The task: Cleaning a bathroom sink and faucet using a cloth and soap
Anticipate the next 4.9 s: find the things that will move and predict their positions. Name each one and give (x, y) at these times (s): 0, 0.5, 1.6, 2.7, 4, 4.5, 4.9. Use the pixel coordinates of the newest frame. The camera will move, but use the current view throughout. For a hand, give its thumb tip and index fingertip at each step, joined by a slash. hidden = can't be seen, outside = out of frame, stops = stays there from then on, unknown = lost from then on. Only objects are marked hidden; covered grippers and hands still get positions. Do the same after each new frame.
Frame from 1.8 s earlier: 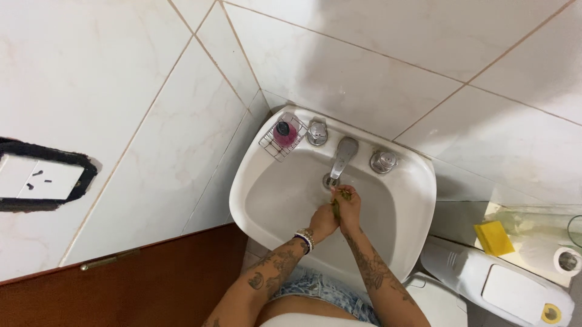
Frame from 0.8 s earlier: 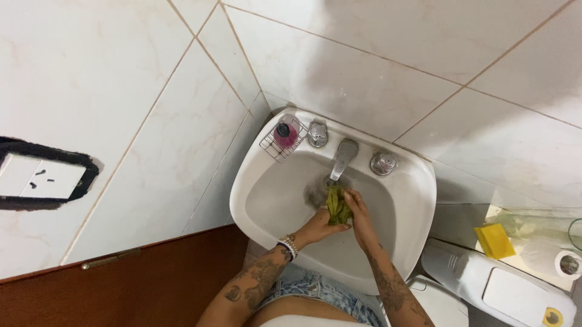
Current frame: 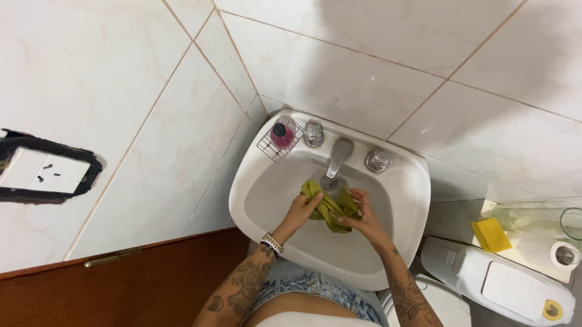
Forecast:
yellow-green cleaning cloth: (332, 207) (334, 209) (338, 206) (347, 207) (320, 221) (326, 210) (322, 207)
left hand: (323, 192)/(315, 209) (319, 187)/(324, 198) (320, 208)/(320, 221) (324, 219)/(329, 201) (289, 213)/(287, 188) (304, 194)/(301, 197) (329, 197)/(332, 205)
right hand: (335, 216)/(349, 195) (353, 204)/(346, 201) (360, 202)/(357, 203) (377, 190)/(392, 211) (347, 217)/(356, 197) (368, 202)/(368, 201) (339, 185)/(343, 192)

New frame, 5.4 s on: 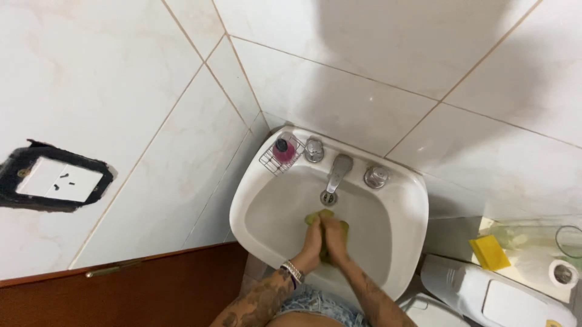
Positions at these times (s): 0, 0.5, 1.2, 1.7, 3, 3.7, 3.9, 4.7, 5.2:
yellow-green cleaning cloth: (323, 227) (325, 228) (327, 202) (320, 214) (326, 215) (322, 215) (319, 218) (314, 221) (321, 206)
left hand: (321, 212)/(331, 219) (315, 205)/(328, 210) (323, 190)/(320, 198) (320, 197)/(325, 204) (313, 198)/(323, 204) (295, 191)/(289, 197) (290, 191)/(291, 190) (289, 191)/(294, 201) (325, 191)/(321, 195)
right hand: (342, 205)/(335, 207) (347, 207)/(336, 205) (337, 200)/(335, 206) (324, 204)/(320, 211) (326, 200)/(329, 200) (358, 201)/(353, 198) (350, 205)/(347, 209) (330, 205)/(332, 215) (334, 202)/(326, 212)

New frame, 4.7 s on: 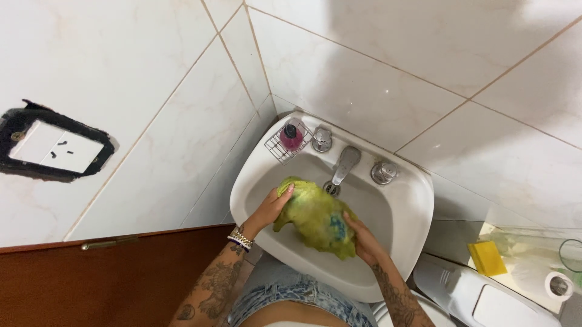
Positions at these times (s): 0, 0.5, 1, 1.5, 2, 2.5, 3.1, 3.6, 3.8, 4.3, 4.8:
yellow-green cleaning cloth: (316, 217) (324, 202) (326, 202) (324, 204) (336, 214) (342, 209) (325, 202) (314, 206) (308, 217) (313, 220) (319, 213)
left hand: (293, 185)/(297, 195) (331, 188)/(325, 191) (322, 191)/(327, 193) (316, 197)/(333, 199) (318, 205)/(318, 200) (300, 205)/(305, 204) (318, 202)/(331, 206) (303, 204)/(318, 204) (305, 207)/(317, 208) (307, 200)/(320, 202) (309, 202)/(325, 202)
right hand: (334, 203)/(334, 213) (337, 200)/(328, 208) (334, 192)/(326, 205) (328, 200)/(327, 213) (390, 190)/(375, 188) (404, 189)/(387, 188) (321, 197)/(314, 212) (324, 195)/(316, 204) (323, 199)/(315, 208) (329, 196)/(323, 205) (333, 193)/(329, 201)

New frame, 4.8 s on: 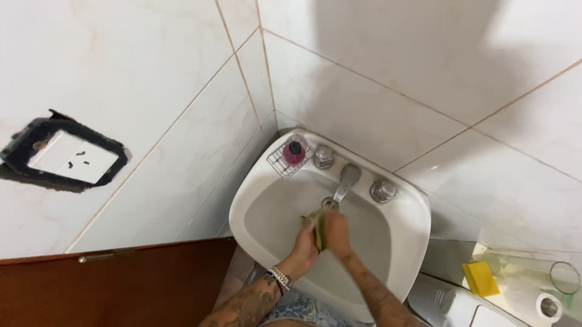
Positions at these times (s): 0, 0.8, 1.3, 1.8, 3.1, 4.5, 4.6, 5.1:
yellow-green cleaning cloth: (319, 230) (321, 218) (323, 213) (318, 214) (334, 227) (331, 228) (333, 227) (341, 224)
left hand: (310, 218)/(325, 218) (284, 201)/(289, 199) (282, 204)/(290, 201) (321, 222)/(332, 219) (305, 217)/(317, 215) (330, 236)/(318, 208) (339, 244)/(326, 209) (337, 236)/(329, 235)
right hand: (333, 210)/(328, 218) (355, 215)/(341, 219) (360, 214)/(351, 213) (333, 207)/(321, 214) (370, 210)/(351, 207) (333, 217)/(338, 208) (333, 215)/(343, 204) (354, 205)/(345, 217)

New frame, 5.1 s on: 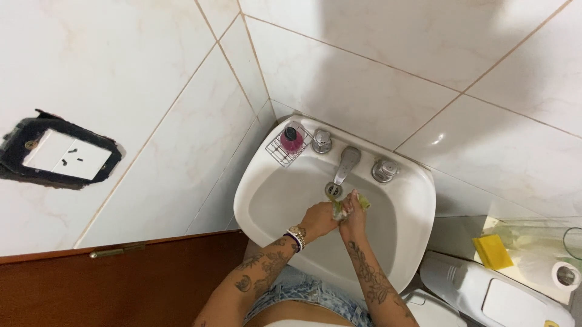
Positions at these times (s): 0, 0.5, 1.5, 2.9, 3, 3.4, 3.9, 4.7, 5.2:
yellow-green cleaning cloth: (344, 208) (335, 206) (338, 188) (298, 205) (304, 204) (334, 188) (321, 178) (320, 188) (336, 199)
left hand: (340, 220)/(333, 219) (338, 215)/(333, 216) (342, 179)/(332, 180) (302, 188)/(291, 195) (310, 184)/(297, 189) (322, 175)/(334, 179) (315, 180)/(325, 182) (306, 185)/(313, 192) (332, 172)/(340, 187)
right hand: (356, 188)/(348, 201) (353, 182)/(348, 193) (348, 191)/(356, 186) (312, 176)/(310, 186) (309, 172)/(307, 179) (340, 174)/(341, 177) (318, 176)/(330, 173) (310, 177)/(319, 183) (321, 180)/(327, 179)

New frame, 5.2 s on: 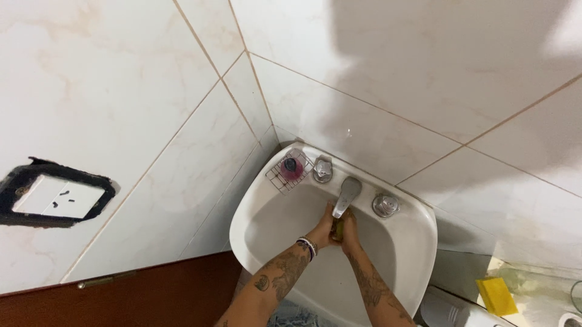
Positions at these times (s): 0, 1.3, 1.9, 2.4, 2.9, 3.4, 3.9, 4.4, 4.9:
yellow-green cleaning cloth: (337, 229) (334, 217) (317, 212) (331, 215) (338, 221) (345, 229) (349, 230) (349, 232) (335, 226)
left hand: (335, 200)/(342, 215) (317, 190)/(318, 198) (294, 189)/(305, 194) (312, 194)/(318, 195) (327, 201)/(325, 208) (315, 222)/(327, 208) (343, 218)/(332, 225) (339, 223)/(343, 218) (334, 225)/(329, 209)
right hand: (323, 209)/(329, 207) (338, 227)/(342, 220) (320, 199)/(317, 203) (332, 213)/(343, 208) (363, 225)/(360, 226) (357, 237)/(360, 245) (362, 239)/(363, 238) (359, 233)/(360, 237) (324, 215)/(326, 210)

